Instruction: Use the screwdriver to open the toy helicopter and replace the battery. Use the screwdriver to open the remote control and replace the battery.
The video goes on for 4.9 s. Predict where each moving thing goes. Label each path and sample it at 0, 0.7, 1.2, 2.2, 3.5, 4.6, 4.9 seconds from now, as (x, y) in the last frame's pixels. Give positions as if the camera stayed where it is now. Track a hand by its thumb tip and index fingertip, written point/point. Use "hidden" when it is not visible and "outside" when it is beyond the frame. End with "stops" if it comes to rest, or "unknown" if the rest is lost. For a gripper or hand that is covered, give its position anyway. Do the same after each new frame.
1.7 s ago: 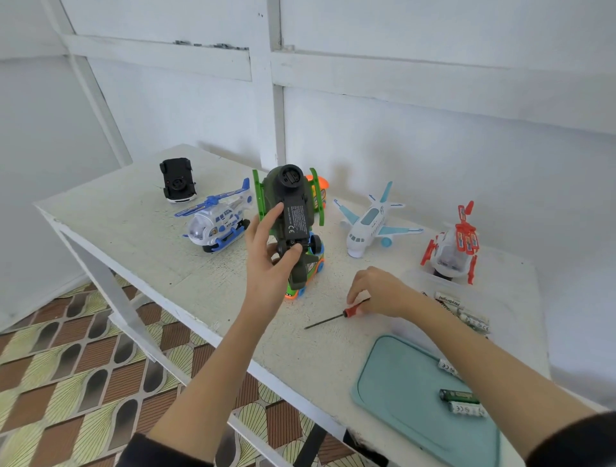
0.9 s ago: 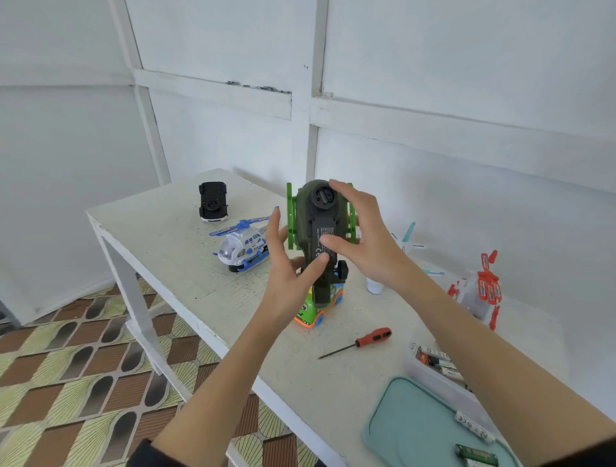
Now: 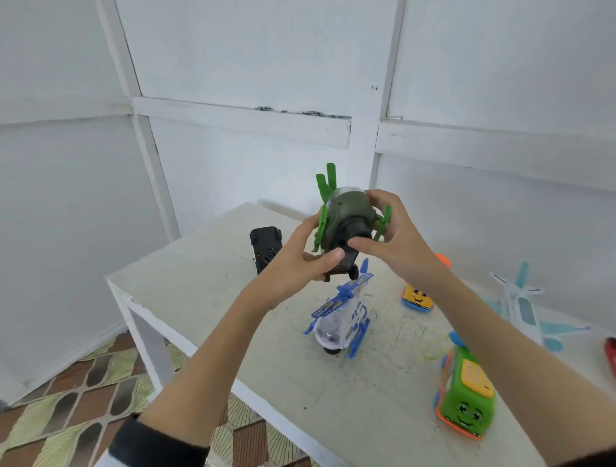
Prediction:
green toy helicopter: (348, 220) (340, 208) (332, 198) (330, 241) (331, 249) stops
black toy car: (266, 246) (266, 246) (266, 246) (266, 246) (270, 254) (284, 217) (332, 216)
black battery cover: hidden hidden hidden hidden hidden (271, 195) (325, 194)
left hand: (346, 246)/(333, 209) (334, 198)/(328, 200) (329, 210)/(324, 193) (319, 258)/(323, 233) (273, 217)/(271, 196) (275, 218)/(254, 188) (320, 220)/(302, 178)
right hand: (347, 239)/(360, 194) (347, 184)/(339, 181) (329, 191)/(344, 173) (330, 245)/(336, 217) (315, 224)/(299, 191) (282, 204)/(278, 187) (338, 202)/(329, 176)

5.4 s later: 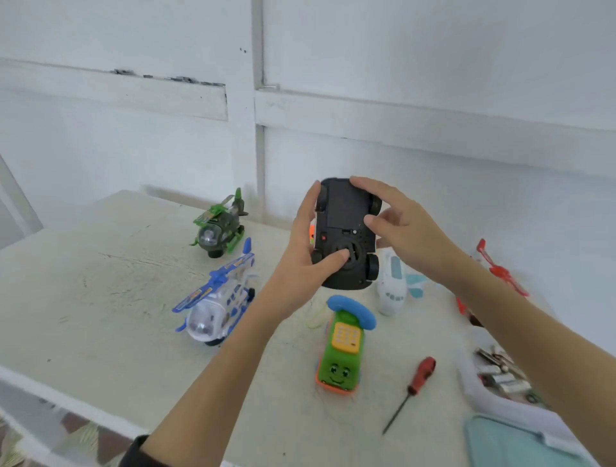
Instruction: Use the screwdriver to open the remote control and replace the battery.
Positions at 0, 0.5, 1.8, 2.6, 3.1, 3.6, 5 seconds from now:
red-handled screwdriver: (411, 392) (411, 392) (416, 307) (417, 289) (424, 286) (440, 285) (452, 286)
black toy car: (346, 233) (374, 284) (335, 273) (339, 274) (345, 272) (357, 273) (361, 279)
black battery cover: (346, 209) (388, 264) (344, 256) (350, 256) (361, 255) (375, 256) (377, 262)
left hand: (345, 249)/(322, 183) (394, 305)/(376, 240) (348, 296)/(322, 237) (353, 303)/(334, 239) (348, 299)/(351, 241) (363, 301)/(366, 243) (369, 309)/(366, 249)
right hand: (367, 214)/(350, 177) (432, 272)/(417, 243) (429, 326)/(432, 314) (426, 290)/(418, 288) (422, 265)/(417, 261) (447, 256)/(437, 252) (457, 276)/(449, 253)

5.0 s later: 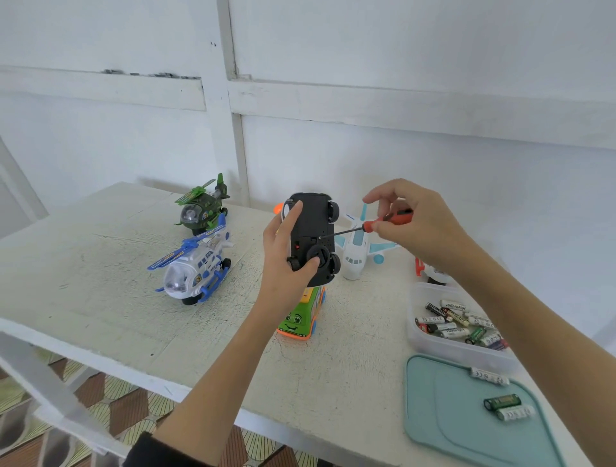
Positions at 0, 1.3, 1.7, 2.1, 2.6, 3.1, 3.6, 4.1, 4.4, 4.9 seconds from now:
red-handled screwdriver: (363, 227) (364, 231) (365, 229) (369, 236) (363, 241) stops
black battery cover: (314, 217) (312, 215) (314, 214) (312, 215) (309, 213) (303, 210) (303, 209) (296, 211) (300, 212) (300, 213)
left hand: (312, 259)/(302, 204) (310, 258)/(298, 202) (313, 258)/(300, 201) (316, 258)/(296, 201) (314, 257)/(291, 201) (312, 253)/(284, 198) stops
right hand: (374, 222)/(366, 202) (374, 217)/(369, 211) (370, 209)/(369, 213) (374, 241)/(369, 233) (363, 244)/(368, 246) (356, 245)/(365, 250) (358, 245)/(364, 247) (359, 245)/(364, 246) (355, 247)/(359, 247) (360, 246)/(363, 245)

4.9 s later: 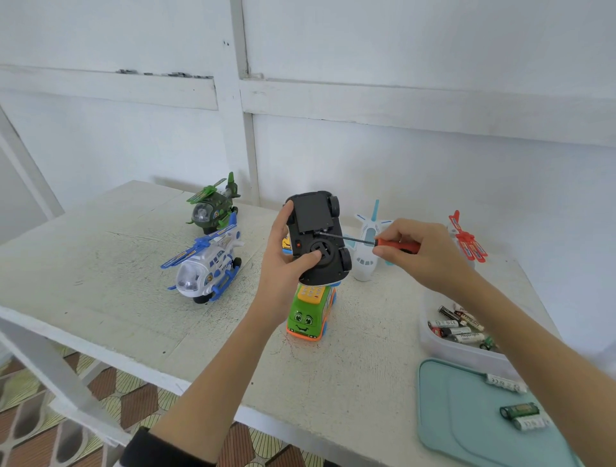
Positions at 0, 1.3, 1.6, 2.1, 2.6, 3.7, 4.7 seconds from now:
red-handled screwdriver: (372, 243) (379, 267) (383, 270) (407, 280) (440, 318) (463, 331) (514, 260)
black toy car: (319, 238) (336, 262) (340, 264) (347, 267) (342, 254) (371, 264) (442, 271)
black battery cover: (314, 214) (341, 238) (345, 240) (359, 259) (389, 300) (365, 349) (365, 349)
white AA battery: hidden hidden hidden (359, 239) (352, 234) (384, 244) (463, 261)
white AA battery: hidden hidden hidden (350, 237) (343, 231) (375, 241) (455, 255)
green AA battery: hidden hidden hidden (339, 240) (334, 231) (365, 238) (446, 252)
left hand: (318, 256)/(296, 202) (341, 274)/(334, 216) (343, 276)/(337, 217) (345, 279)/(341, 222) (338, 269)/(332, 214) (365, 279)/(364, 222) (424, 288)/(458, 243)
right hand: (374, 248)/(377, 247) (382, 267)/(348, 249) (385, 270)/(357, 252) (411, 282)/(378, 265) (444, 321)/(409, 307) (472, 340)/(469, 338) (519, 259)/(526, 266)

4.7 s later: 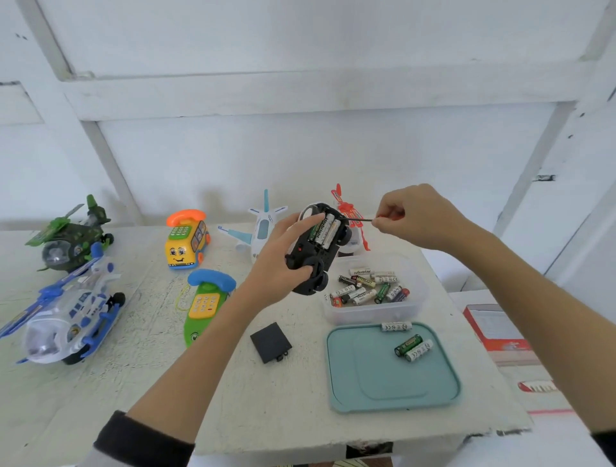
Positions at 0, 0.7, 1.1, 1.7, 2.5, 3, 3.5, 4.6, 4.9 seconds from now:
red-handled screwdriver: (371, 221) (414, 222) (398, 231) (385, 235) (393, 217) (398, 227) (407, 233) (408, 216) (418, 233)
black toy car: (318, 247) (351, 240) (343, 226) (333, 230) (332, 235) (342, 245) (355, 247) (344, 236) (341, 238)
white AA battery: (332, 233) (368, 231) (356, 208) (343, 209) (345, 218) (357, 237) (371, 246) hidden hidden
white AA battery: (324, 229) (361, 226) (347, 204) (334, 207) (336, 213) (351, 231) (366, 239) (356, 221) (358, 236)
green AA battery: (317, 229) (354, 225) (339, 203) (325, 207) (327, 216) hidden hidden (347, 221) (346, 222)
left hand: (308, 267)/(323, 217) (338, 256)/(366, 215) (339, 244)/(345, 189) (336, 246)/(329, 189) (329, 253)/(336, 201) (329, 261)/(356, 222) (336, 260)/(373, 231) (333, 252)/(357, 211) (328, 252)/(350, 213)
right hand: (373, 219)/(380, 224) (420, 222)/(426, 228) (400, 232)/(403, 238) (389, 235)/(390, 240) (396, 220)/(398, 224) (402, 226)/(406, 231) (412, 232)/(418, 237) (412, 218)/(416, 225) (425, 233)/(430, 239)

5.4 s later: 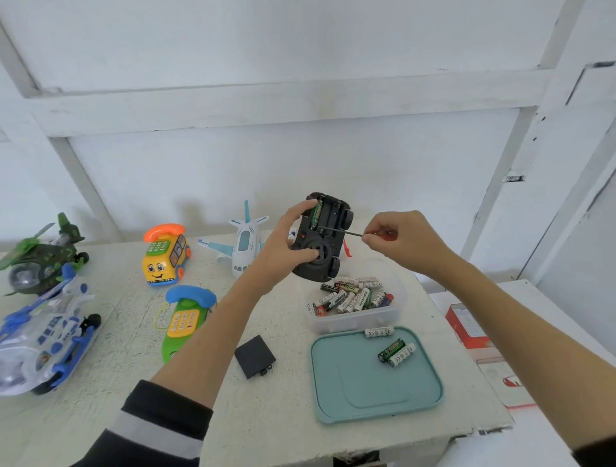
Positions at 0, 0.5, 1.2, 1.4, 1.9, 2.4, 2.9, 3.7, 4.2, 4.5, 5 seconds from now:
red-handled screwdriver: (363, 235) (348, 234) (341, 234) (346, 236) (360, 220) (372, 221) (389, 227) (381, 231) (303, 277) (265, 347) (270, 388)
black toy car: (321, 237) (311, 236) (310, 232) (309, 231) (315, 246) (326, 250) (333, 251) (319, 244) (228, 248) (180, 286) (168, 338)
green AA battery: (316, 215) (304, 211) (300, 207) (298, 207) (311, 223) (327, 235) (339, 239) hidden hidden hidden hidden
left hand: (315, 253)/(319, 203) (306, 252)/(304, 200) (311, 247)/(301, 193) (311, 247)/(300, 192) (308, 263)/(314, 211) (312, 265)/(338, 223) (314, 262)/(349, 235) (307, 261)/(324, 215) (227, 272)/(210, 216) (179, 313)/(154, 252) (169, 370)/(137, 298)
right hand: (365, 236)/(366, 242) (353, 235)/(352, 240) (344, 237)/(344, 239) (350, 238)/(349, 240) (360, 220)/(364, 223) (375, 218)/(382, 225) (394, 225)/(402, 232) (383, 230)/(389, 239) (322, 277)/(303, 282) (277, 356)/(269, 348) (283, 384)/(271, 380)

